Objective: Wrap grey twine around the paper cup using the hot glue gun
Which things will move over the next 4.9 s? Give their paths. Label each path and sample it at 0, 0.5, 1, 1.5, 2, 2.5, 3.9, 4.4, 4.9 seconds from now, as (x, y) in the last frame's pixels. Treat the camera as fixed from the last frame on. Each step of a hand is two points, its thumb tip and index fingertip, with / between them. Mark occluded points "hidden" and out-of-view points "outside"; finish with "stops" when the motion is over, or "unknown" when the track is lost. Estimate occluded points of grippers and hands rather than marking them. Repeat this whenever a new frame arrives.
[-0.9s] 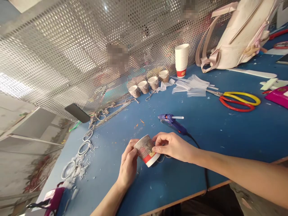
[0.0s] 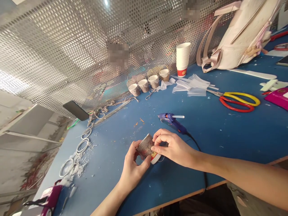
red and white paper cup partly wrapped in twine: (148, 149) (146, 150) (139, 142) (108, 133) (109, 133) (127, 138) (130, 138) stops
blue hot glue gun: (171, 120) (171, 120) (171, 120) (171, 120) (171, 120) (166, 112) (151, 139) (153, 137) (155, 132)
length of grey twine: (155, 151) (154, 151) (158, 166) (154, 150) (144, 149) stops
left hand: (149, 155)/(146, 146) (146, 154)/(142, 148) (138, 147)/(133, 145) (107, 138)/(99, 137) (108, 137)/(102, 136) (126, 141)/(123, 138) (132, 143)/(131, 141) stops
right hand: (152, 148)/(158, 153) (152, 148)/(157, 152) (165, 189)/(166, 188) (186, 151)/(189, 157) (203, 127)/(199, 122) (162, 117)/(163, 119) (151, 143)/(157, 145) (152, 140)/(159, 144) (154, 137)/(157, 139)

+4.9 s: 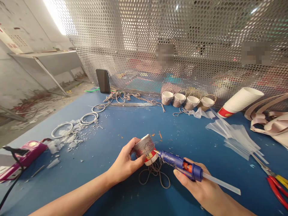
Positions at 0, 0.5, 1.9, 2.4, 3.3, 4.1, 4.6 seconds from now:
red and white paper cup partly wrapped in twine: (146, 149) (146, 149) (146, 149) (146, 149) (143, 144) (156, 172) (156, 173)
blue hot glue gun: (181, 166) (181, 165) (182, 165) (181, 170) (182, 148) (184, 151) (184, 151)
length of grey twine: (154, 172) (154, 172) (155, 173) (155, 173) (155, 173) (166, 186) (170, 180)
left hand: (145, 155)/(145, 150) (143, 156)/(143, 151) (144, 155)/(143, 150) (144, 155)/(144, 152) (141, 150)/(138, 143) (151, 181)/(152, 179) (152, 183)/(153, 179)
right hand: (178, 171)/(175, 172) (180, 171)/(177, 172) (177, 169)/(179, 175) (175, 174)/(177, 183) (178, 151)/(178, 153) (176, 205)/(177, 170) (163, 197)/(167, 175)

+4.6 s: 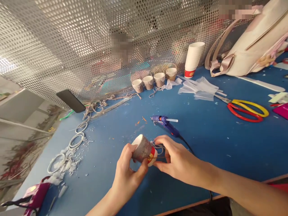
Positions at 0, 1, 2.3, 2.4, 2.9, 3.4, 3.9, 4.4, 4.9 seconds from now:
red and white paper cup partly wrapped in twine: (144, 150) (149, 155) (148, 157) (147, 157) (147, 158) (145, 161) (148, 151) stops
left hand: (144, 158)/(143, 155) (148, 160)/(148, 157) (138, 154)/(140, 158) (137, 153)/(140, 158) (136, 151)/(138, 158) (129, 152)/(132, 166) (135, 146)/(140, 143) (145, 157)/(144, 146) (147, 158)/(146, 150)
right hand: (156, 162)/(154, 147) (159, 155)/(160, 159) (158, 156)/(161, 157) (158, 156)/(161, 157) (158, 156)/(160, 158) (154, 160)/(153, 152) (154, 155)/(154, 148) (158, 153)/(158, 155) (160, 153)/(161, 161)

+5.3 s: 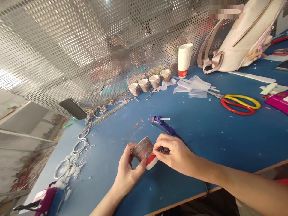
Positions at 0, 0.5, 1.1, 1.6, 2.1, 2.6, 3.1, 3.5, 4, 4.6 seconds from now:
red and white paper cup partly wrapped in twine: (146, 152) (145, 153) (126, 143) (94, 137) (127, 142) (133, 143) (135, 144) stops
blue hot glue gun: (160, 122) (160, 122) (160, 122) (160, 122) (159, 122) (167, 133) (164, 148) (165, 147) (165, 150) (166, 147)
length of grey twine: (157, 151) (157, 149) (174, 137) (163, 140) (163, 141) (156, 141) (158, 140) stops
left hand: (144, 158)/(141, 151) (144, 158)/(138, 155) (127, 149)/(117, 148) (97, 142)/(79, 145) (129, 147)/(120, 148) (133, 149)/(127, 148) (135, 151)/(130, 147) (135, 151)/(130, 148) stops
right hand: (156, 150)/(156, 155) (157, 151)/(156, 152) (194, 132)/(193, 138) (202, 124)/(197, 124) (160, 129)/(161, 124) (164, 140)/(165, 143) (161, 155)/(165, 159) stops

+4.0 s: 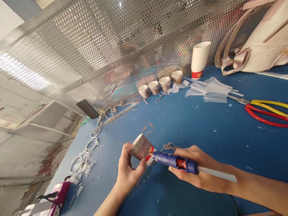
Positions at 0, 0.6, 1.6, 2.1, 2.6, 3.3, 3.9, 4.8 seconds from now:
red and white paper cup partly wrapped in twine: (143, 149) (143, 150) (142, 150) (144, 149) (143, 150) (142, 150) (142, 150) (147, 154)
blue hot glue gun: (176, 162) (178, 159) (178, 156) (176, 165) (177, 155) (177, 148) (180, 126) (183, 129)
length of grey twine: (169, 147) (169, 146) (169, 145) (170, 147) (169, 145) (160, 151) (174, 149) (163, 166)
left hand: (142, 156)/(139, 153) (143, 156)/(138, 155) (142, 157)/(137, 155) (144, 156)/(139, 154) (143, 156)/(137, 154) (140, 157)/(134, 154) (142, 157)/(135, 154) (148, 163)/(145, 165)
right hand: (172, 166)/(177, 170) (173, 165)/(177, 170) (173, 160)/(176, 168) (171, 170)/(178, 175) (173, 159)/(175, 167) (174, 156)/(175, 162) (177, 130)/(181, 130) (160, 167)/(161, 161)

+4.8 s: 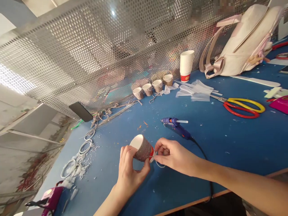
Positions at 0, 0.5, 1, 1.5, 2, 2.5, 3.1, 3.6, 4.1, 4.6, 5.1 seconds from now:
red and white paper cup partly wrapped in twine: (142, 148) (148, 154) (148, 155) (148, 156) (148, 156) (151, 154) (155, 155) (154, 155) (154, 155) (145, 149) (135, 140)
length of grey twine: (157, 158) (158, 149) (160, 148) (160, 147) (161, 147) (161, 145) (162, 144) (162, 145) (162, 145) (161, 146) (170, 155)
left hand: (144, 156)/(141, 157) (147, 158)/(143, 157) (146, 159)/(143, 157) (142, 157)/(140, 159) (132, 152)/(138, 163) (137, 150)/(141, 159) (149, 156)/(151, 154) (148, 155)/(152, 154) (148, 160)/(150, 157) (138, 148)/(141, 148) (142, 150)/(139, 146)
right hand: (154, 159)/(155, 154) (156, 154)/(159, 158) (156, 153)/(160, 157) (157, 153)/(160, 157) (157, 153)/(160, 157) (158, 151)/(162, 156) (161, 149)/(164, 156) (163, 154)/(166, 160) (163, 155)/(167, 159) (167, 149)/(163, 147) (181, 151)/(177, 152)

